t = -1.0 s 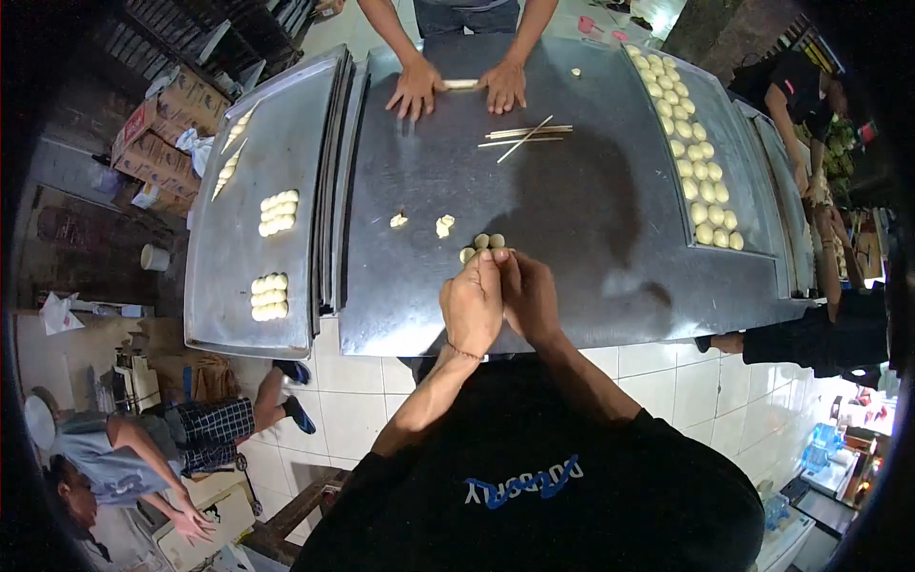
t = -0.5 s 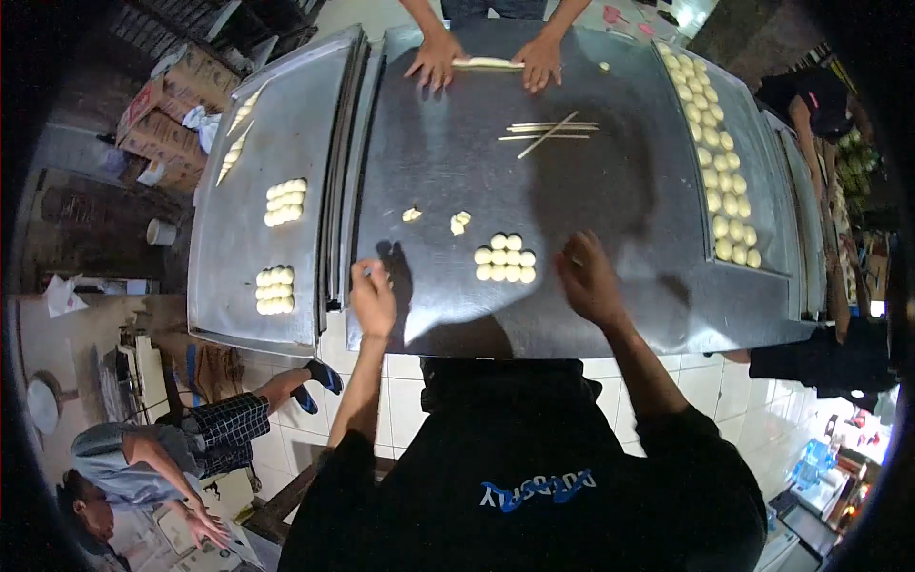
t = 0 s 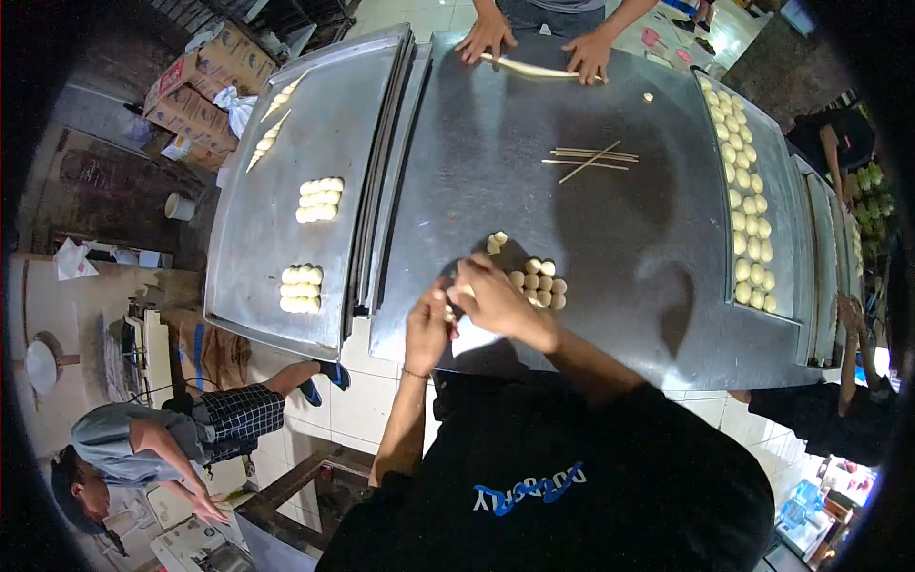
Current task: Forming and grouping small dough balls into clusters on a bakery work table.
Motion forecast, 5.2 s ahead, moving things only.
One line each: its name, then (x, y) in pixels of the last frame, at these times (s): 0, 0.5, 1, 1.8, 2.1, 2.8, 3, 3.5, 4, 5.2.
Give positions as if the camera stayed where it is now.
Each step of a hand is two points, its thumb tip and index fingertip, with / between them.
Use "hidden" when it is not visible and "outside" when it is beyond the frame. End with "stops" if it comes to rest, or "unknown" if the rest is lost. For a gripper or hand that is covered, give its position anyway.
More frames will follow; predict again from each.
lumpy dough scrap: (496, 242) (496, 242) (496, 242) (496, 242) (496, 242) (496, 242) (496, 241) (495, 240) (447, 181) (445, 180)
left hand: (441, 290)/(453, 295) (492, 259)/(490, 273) (458, 305)/(460, 293) (437, 271)/(441, 267) (440, 267)/(442, 258) (524, 269)/(530, 249) (518, 271)/(519, 237) (487, 245)/(493, 223) (464, 216)/(448, 194) (512, 243)/(519, 231)
right hand: (460, 291)/(462, 280) (530, 339)/(531, 339) (600, 314)/(604, 302) (630, 292)/(634, 290) (631, 289)/(636, 289) (555, 277)/(560, 248) (568, 276)/(574, 250) (625, 287)/(633, 276) (624, 296)/(630, 287) (579, 273)/(582, 255)

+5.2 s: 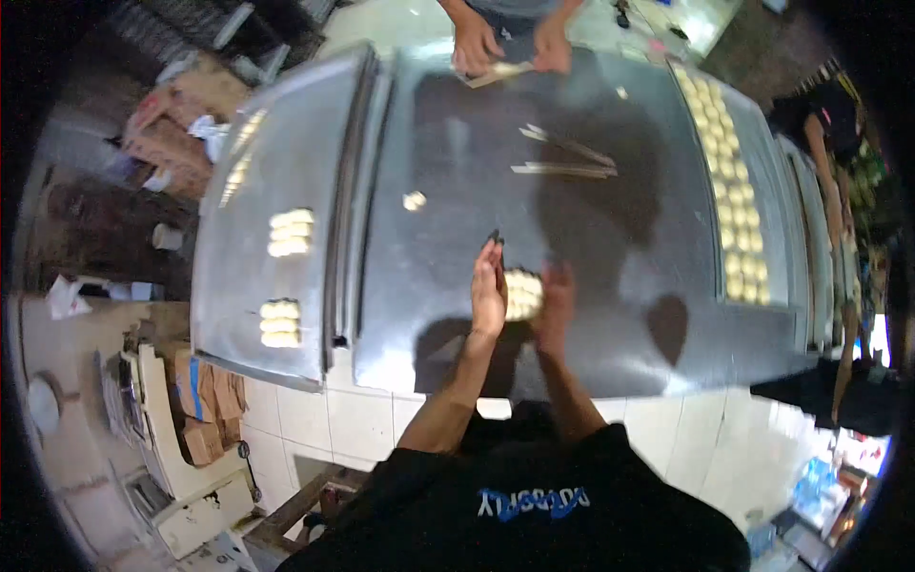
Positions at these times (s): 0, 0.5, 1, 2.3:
cluster of small dough balls: (522, 295) (491, 273) (302, 127) (302, 127)
left hand: (486, 261)/(494, 247) (477, 298)/(484, 249) (282, 157)/(268, 119) (567, 341)/(564, 314)
right hand: (558, 286)/(561, 266) (484, 305)/(467, 249) (337, 139)/(336, 103) (762, 259)/(764, 246)

